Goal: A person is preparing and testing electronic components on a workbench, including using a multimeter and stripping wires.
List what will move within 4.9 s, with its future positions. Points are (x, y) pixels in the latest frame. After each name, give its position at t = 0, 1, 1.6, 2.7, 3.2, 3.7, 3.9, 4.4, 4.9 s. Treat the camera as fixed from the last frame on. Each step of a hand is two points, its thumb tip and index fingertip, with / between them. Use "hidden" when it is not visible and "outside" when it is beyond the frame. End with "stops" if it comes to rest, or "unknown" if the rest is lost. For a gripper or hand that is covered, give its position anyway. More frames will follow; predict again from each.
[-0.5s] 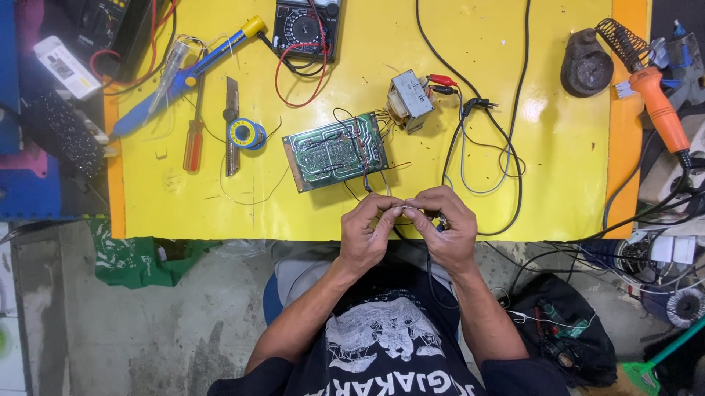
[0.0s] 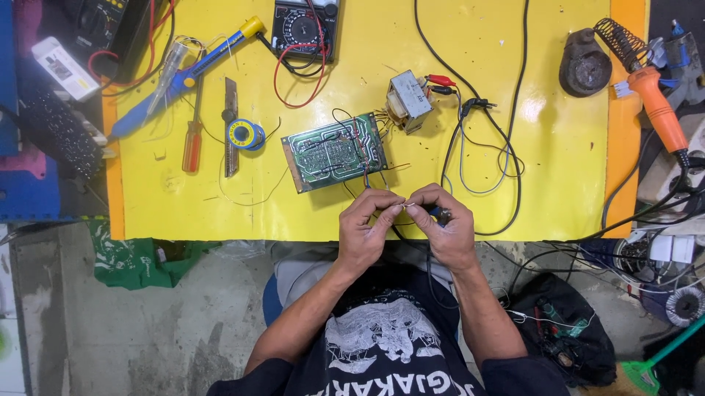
black audio cable with metal plugs: (439, 216) (433, 216) (429, 217) (440, 216) (447, 212) (434, 225) (430, 230) (436, 227) (434, 233)
left hand: (398, 204)/(402, 200) (388, 199)/(392, 203) (394, 200)/(397, 204) (395, 211)/(400, 208) (394, 209)/(398, 208) (399, 209)/(399, 198) (402, 210)/(401, 204) (398, 211)/(398, 211) (395, 213)/(397, 214)
right hand: (409, 204)/(408, 203) (406, 205)/(399, 201) (398, 210)/(398, 215) (412, 209)/(406, 197) (417, 196)/(409, 195) (404, 205)/(405, 205) (404, 207)/(406, 209) (407, 212)/(407, 204) (404, 213)/(401, 212)

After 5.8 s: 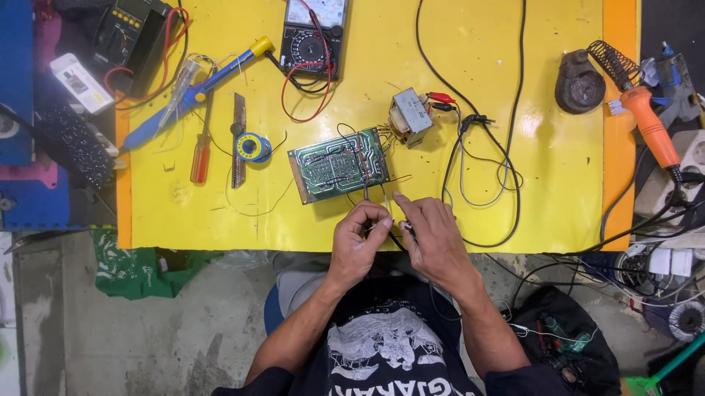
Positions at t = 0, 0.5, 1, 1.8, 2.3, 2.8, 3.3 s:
black audio cable with metal plugs: (409, 228) (402, 228) (402, 228) (407, 229) (413, 225) (437, 231) (438, 231)
left hand: (391, 220)/(390, 220) (396, 227)/(394, 228) (397, 228)/(396, 228) (409, 231)/(404, 234) (408, 228)/(403, 233) (397, 214)/(406, 208) (400, 220)/(405, 208)
right hand: (405, 220)/(396, 196) (406, 221)/(392, 200) (408, 221)/(394, 205) (408, 232)/(397, 211) (415, 231)/(408, 205) (417, 211)/(409, 200) (413, 210)/(410, 203)

